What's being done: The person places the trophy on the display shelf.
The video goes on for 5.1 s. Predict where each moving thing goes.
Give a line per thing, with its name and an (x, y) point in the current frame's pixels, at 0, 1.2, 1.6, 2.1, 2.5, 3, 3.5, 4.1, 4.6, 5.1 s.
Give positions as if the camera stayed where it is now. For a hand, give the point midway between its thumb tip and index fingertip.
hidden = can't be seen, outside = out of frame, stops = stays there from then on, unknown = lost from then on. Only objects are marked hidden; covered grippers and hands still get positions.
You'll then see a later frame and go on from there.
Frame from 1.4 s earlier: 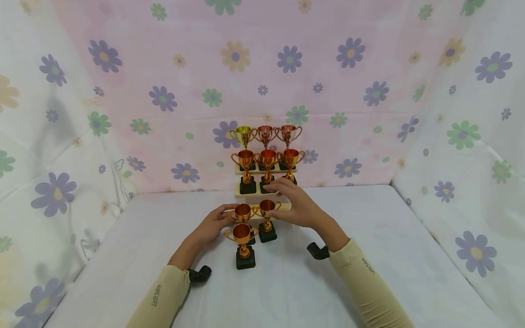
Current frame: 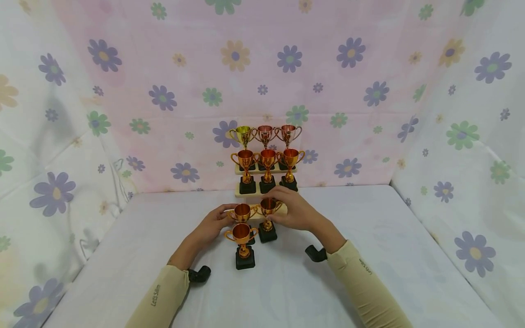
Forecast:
small gold trophy with black base: (267, 217) (269, 211) (268, 206) (263, 196) (258, 193) (252, 192) (247, 191) stops
right hand: (259, 209) (261, 201) (260, 194) (255, 186) (249, 183) (241, 185) (236, 184) (236, 184) (238, 182) (246, 183)

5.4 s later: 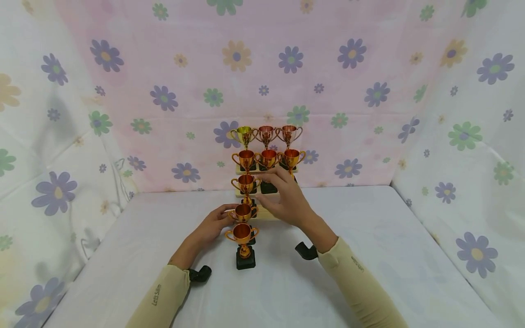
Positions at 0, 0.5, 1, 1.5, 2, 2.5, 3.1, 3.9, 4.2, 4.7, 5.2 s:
small gold trophy with black base: (244, 244) (244, 244) (244, 244) (244, 244) (244, 243) (244, 243) (247, 240) (257, 231) (260, 225) (268, 214) (271, 206)
right hand: (251, 187) (243, 204) (231, 224) (229, 234) (230, 237) (230, 237) (235, 231) (246, 221) (249, 216) (257, 205) (262, 196)

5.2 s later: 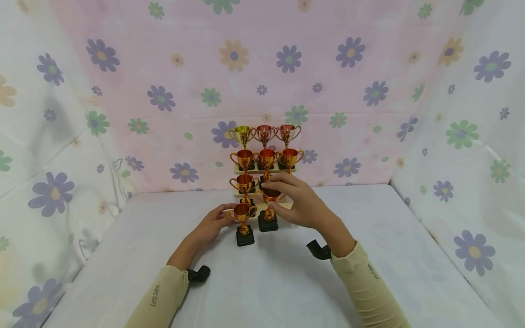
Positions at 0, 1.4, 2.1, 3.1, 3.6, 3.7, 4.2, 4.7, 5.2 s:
small gold trophy with black base: (269, 206) (269, 194) (268, 193) (268, 193) (269, 188) stops
right hand: (260, 196) (262, 185) (260, 184) (259, 183) (257, 184) (256, 186) (237, 204) (230, 216) (230, 217)

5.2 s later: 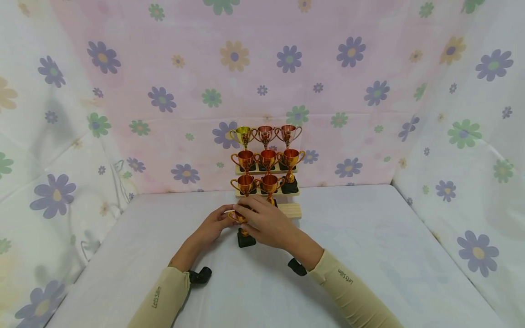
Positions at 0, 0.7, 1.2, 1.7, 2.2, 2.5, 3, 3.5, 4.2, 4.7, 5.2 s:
small gold trophy with black base: (244, 223) (244, 223) (245, 223) (248, 222) (253, 217) (258, 213) (265, 208) (273, 205) (285, 197) (291, 191) (293, 190)
right hand: (231, 218) (232, 218) (233, 218) (238, 217) (244, 210) (249, 206) (257, 202) (265, 198) (277, 190) (285, 184) (287, 182)

